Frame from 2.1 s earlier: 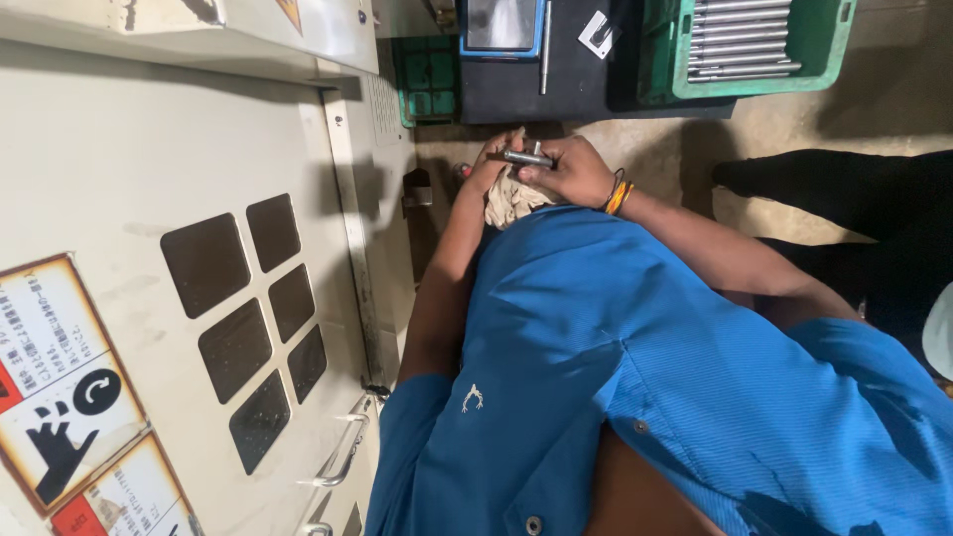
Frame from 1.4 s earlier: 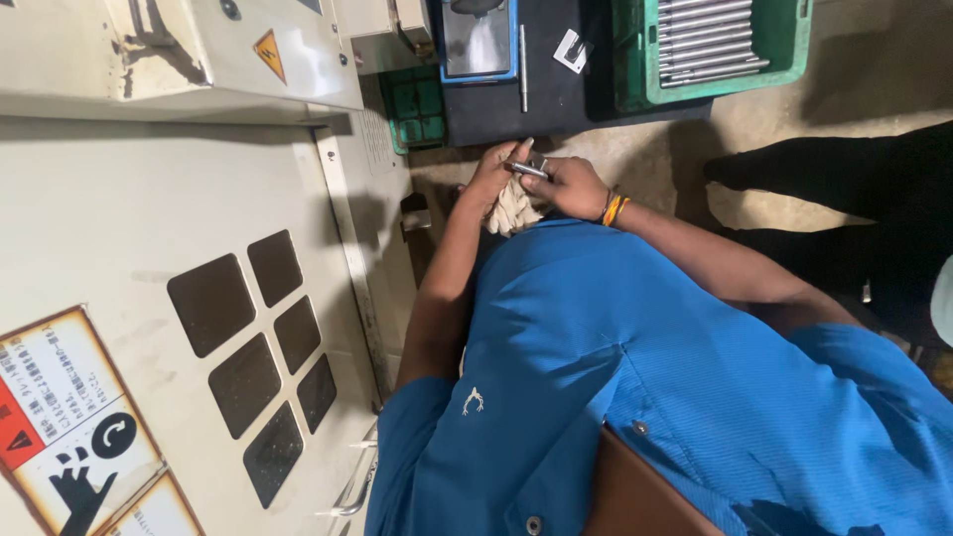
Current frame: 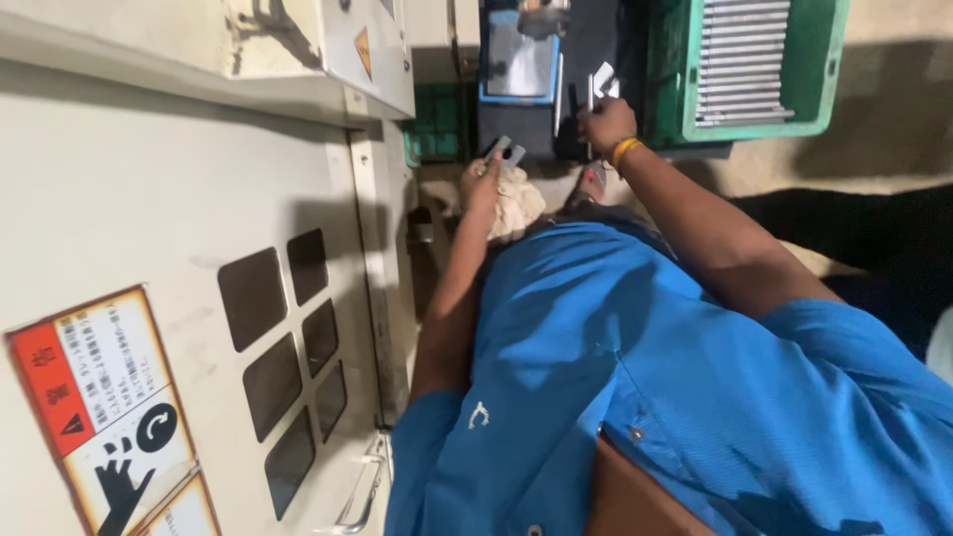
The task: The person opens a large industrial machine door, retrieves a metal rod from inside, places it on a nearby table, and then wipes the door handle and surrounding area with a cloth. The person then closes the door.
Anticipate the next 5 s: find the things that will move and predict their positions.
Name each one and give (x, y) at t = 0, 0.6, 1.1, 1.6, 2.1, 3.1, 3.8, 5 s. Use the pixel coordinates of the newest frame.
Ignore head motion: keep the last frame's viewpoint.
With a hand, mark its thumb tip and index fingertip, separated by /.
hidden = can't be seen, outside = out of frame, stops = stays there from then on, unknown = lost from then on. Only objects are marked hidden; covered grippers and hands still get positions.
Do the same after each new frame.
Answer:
shiny metal rod: (591, 110) (575, 95) (576, 107) stops
shiny metal rod: (558, 95) (558, 95) (558, 95) (556, 102) (597, 77) (525, 159) (572, 94) (532, 59)
flat metal gauge with round notch: (506, 150) (503, 131) (506, 131) (508, 132) (504, 132) (511, 160) (500, 150) (509, 148)
left hand: (499, 152)/(498, 165) (497, 151)/(496, 139) (496, 145)/(501, 144) (493, 144)/(500, 145) (488, 145)/(492, 141) (504, 162)/(508, 166) (487, 149)/(493, 157) (507, 157)/(509, 154)
right hand: (581, 115)/(583, 119) (560, 99)/(579, 97) (566, 97)/(581, 91) (541, 114)/(564, 109) (582, 103)/(582, 106) (536, 159)/(530, 156) (560, 106)/(567, 110) (527, 74)/(535, 67)

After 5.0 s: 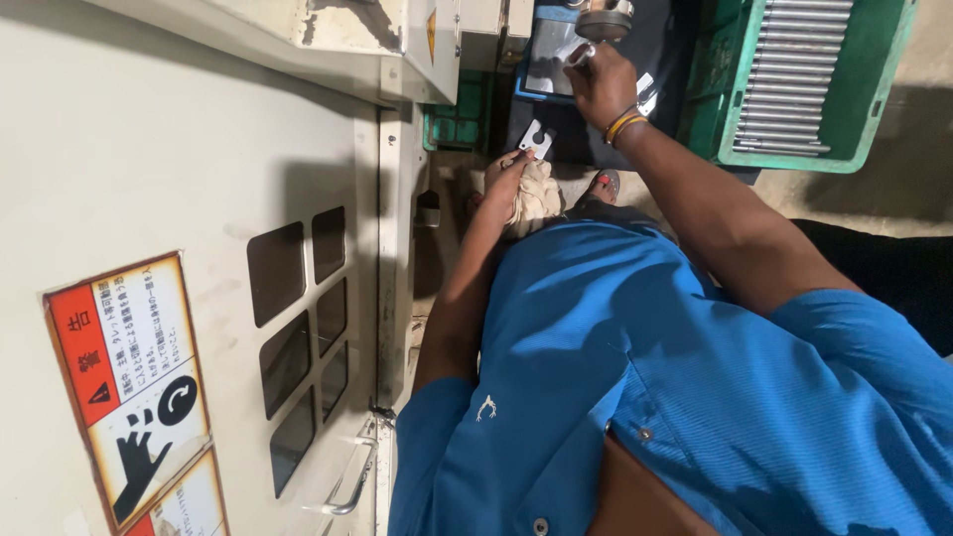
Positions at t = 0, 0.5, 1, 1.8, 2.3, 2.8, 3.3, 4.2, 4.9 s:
off-white cloth rag: (535, 197) (536, 197) (536, 195) (539, 187) (538, 189) (542, 185) (588, 205) (569, 214) (561, 218)
shiny metal rod: (579, 55) (579, 47) (581, 46) (651, 108) (650, 105) (648, 98) (653, 131) (613, 158) (590, 172)
flat metal gauge with round notch: (535, 141) (537, 140) (536, 140) (537, 134) (540, 135) (540, 121) stops
flat metal gauge with square notch: (646, 92) (646, 92) (646, 92) (646, 92) (646, 92) (652, 84) (640, 135) (584, 174) (579, 177)
left hand: (532, 151)/(534, 147) (533, 153)/(531, 148) (533, 150)/(530, 146) (534, 132)/(524, 145) (534, 131)/(525, 142) (534, 132)/(527, 132) (604, 169)/(607, 171) (567, 170)/(577, 164) (565, 179)/(575, 182)
right hand: (569, 69)/(577, 63) (570, 56)/(574, 54) (570, 54)/(580, 61) (635, 126)/(639, 124) (627, 125)/(631, 123) (623, 124)/(635, 101) (623, 157)/(633, 146) (605, 179)/(599, 171) (585, 189)/(582, 187)

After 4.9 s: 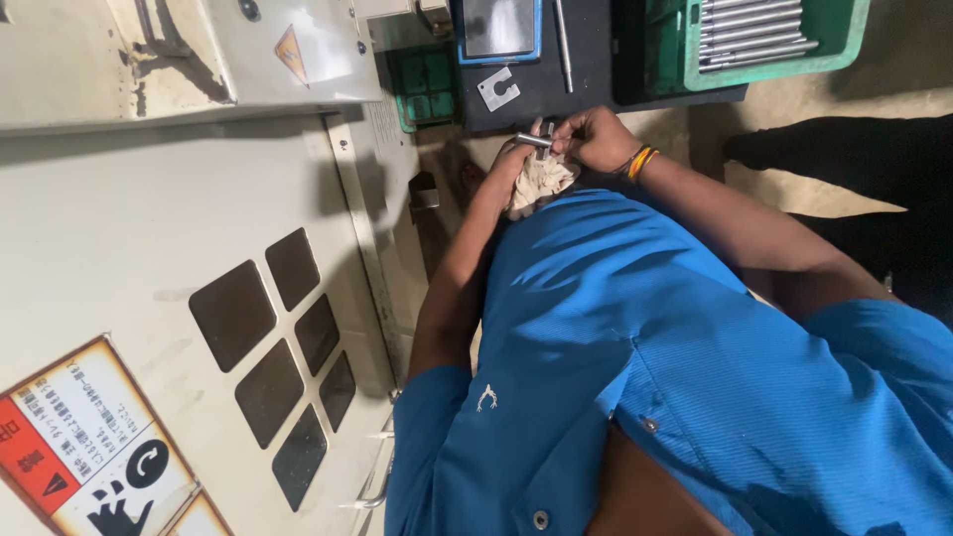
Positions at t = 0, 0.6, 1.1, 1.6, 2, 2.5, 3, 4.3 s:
shiny metal rod: (564, 45) (564, 45) (564, 45) (562, 34) (559, 94) (539, 124) (536, 136) (600, 81)
shiny metal rod: (536, 140) (581, 112) (606, 39) (616, 30) stops
flat metal gauge with square notch: (543, 138) (531, 133) (537, 120) (533, 119) (523, 120) (531, 124) (531, 133) (528, 111)
left hand: (538, 140)/(549, 140) (516, 124)/(529, 131) (523, 113)/(535, 130) (519, 114)/(532, 129) (509, 117)/(525, 120) (520, 127)/(532, 121) (522, 139)/(535, 138) (522, 109)/(535, 119)
right hand: (556, 147)/(553, 146) (564, 128)/(578, 134) (592, 48)/(601, 57) (560, 62)/(577, 36) (572, 101)/(559, 88) (559, 129)/(549, 120) (551, 139)/(546, 141) (571, 96)/(587, 108)

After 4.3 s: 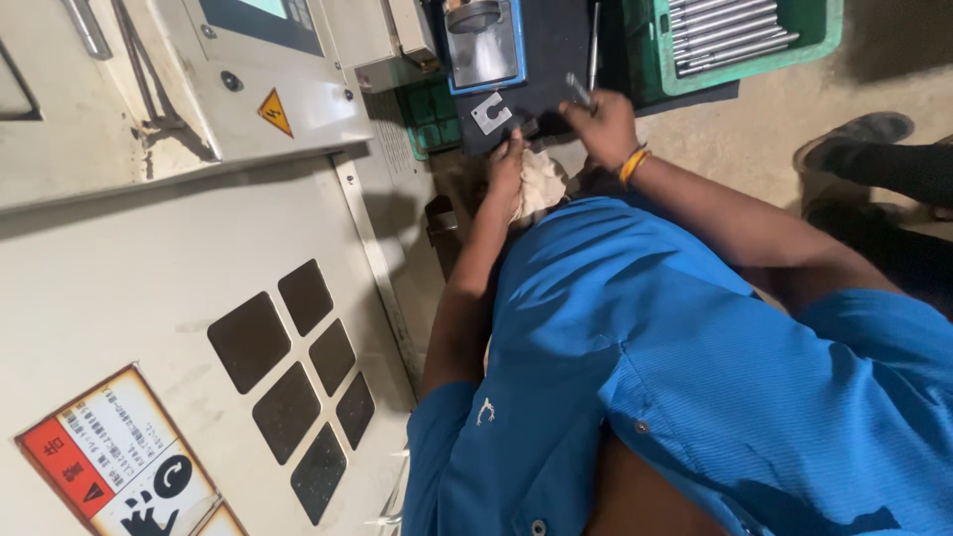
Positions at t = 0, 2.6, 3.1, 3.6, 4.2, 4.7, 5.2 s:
off-white cloth rag: (539, 183) (567, 182) (551, 195) (543, 323) (546, 361) (496, 401) (486, 370)
flat metal gauge with square notch: (527, 128) (533, 97) stops
left hand: (521, 127)/(535, 134) (535, 149)/(544, 160) (491, 186)/(516, 176) (521, 332)/(495, 324) (527, 365)/(508, 367) (491, 406)/(474, 393) (472, 391)/(457, 368)

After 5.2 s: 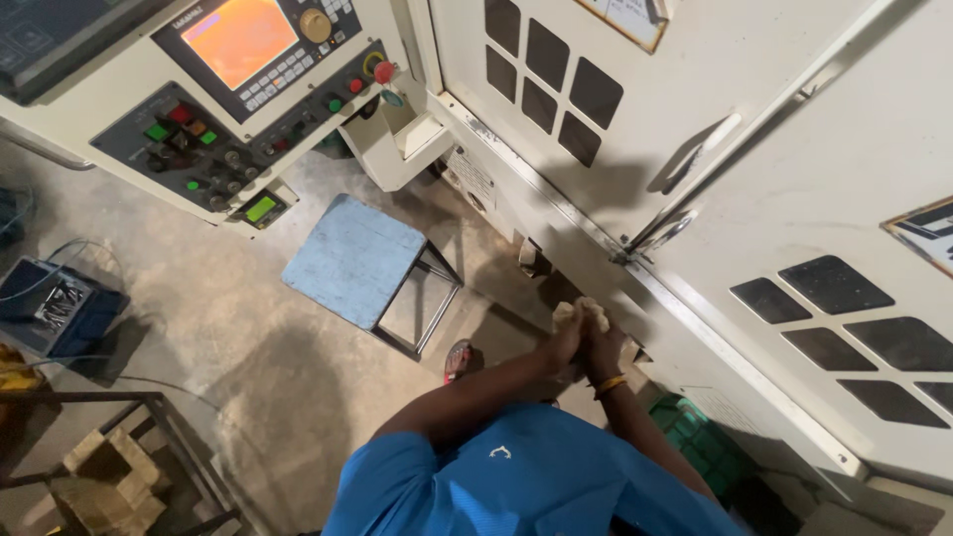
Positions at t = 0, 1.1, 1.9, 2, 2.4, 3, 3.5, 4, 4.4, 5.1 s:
off-white cloth rag: (581, 316) (488, 285) (467, 253) (472, 253) (481, 257) (474, 270) (483, 293) (517, 301) (549, 324) (576, 336)
left hand: (588, 296)/(611, 305) (594, 372)/(572, 361) (547, 364)/(532, 355) (547, 364)/(532, 356) (545, 365)/(532, 359) (540, 368)/(528, 367) (531, 393)/(530, 396) (573, 408)/(557, 404) (602, 443)/(584, 432) (630, 459)/(614, 451)
right hand: (592, 314)/(587, 306) (479, 280)/(494, 262) (458, 262)/(467, 236) (461, 266)/(473, 238) (464, 281)/(474, 247) (457, 283)/(466, 254) (467, 300)/(476, 279) (492, 314)/(502, 293) (524, 329)/(538, 312) (557, 348)/(571, 326)

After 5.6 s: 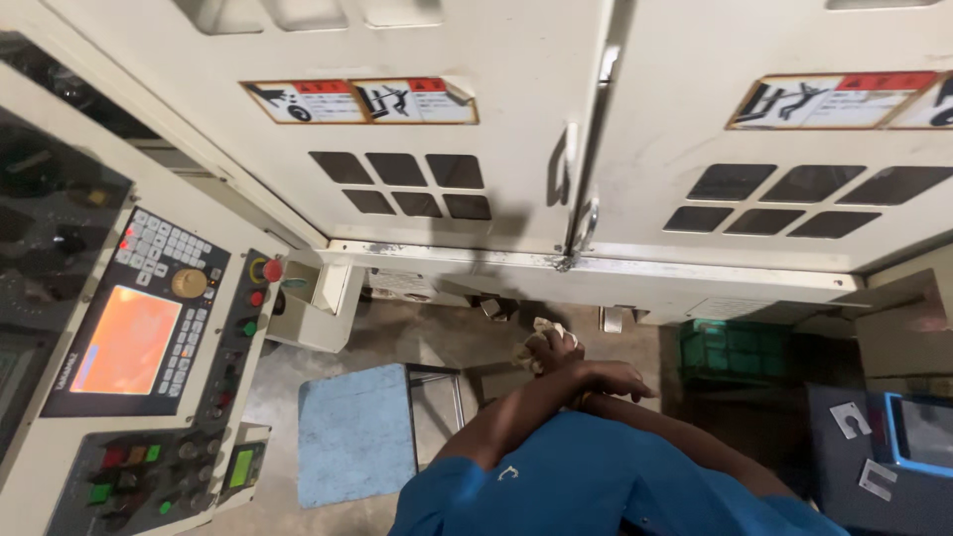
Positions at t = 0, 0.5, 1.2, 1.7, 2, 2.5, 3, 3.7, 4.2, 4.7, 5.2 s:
off-white cloth rag: (539, 345) (534, 349) (579, 280) (572, 281) (570, 285) (574, 288) (575, 290) (578, 282) stops
left hand: (662, 398)/(642, 406) (645, 374)/(635, 378) (609, 223)/(583, 183) (601, 226)/(572, 171) (605, 229)/(575, 176) (600, 231)/(573, 174) (600, 228)/(574, 175) stops
right hand: (531, 371)/(528, 345) (527, 360)/(530, 338) (569, 244)/(586, 203) (558, 249)/(590, 217) (561, 252)/(588, 218) (566, 264)/(598, 219) (565, 265)/(596, 218) (566, 265)/(591, 220) (569, 266)/(598, 219) stops

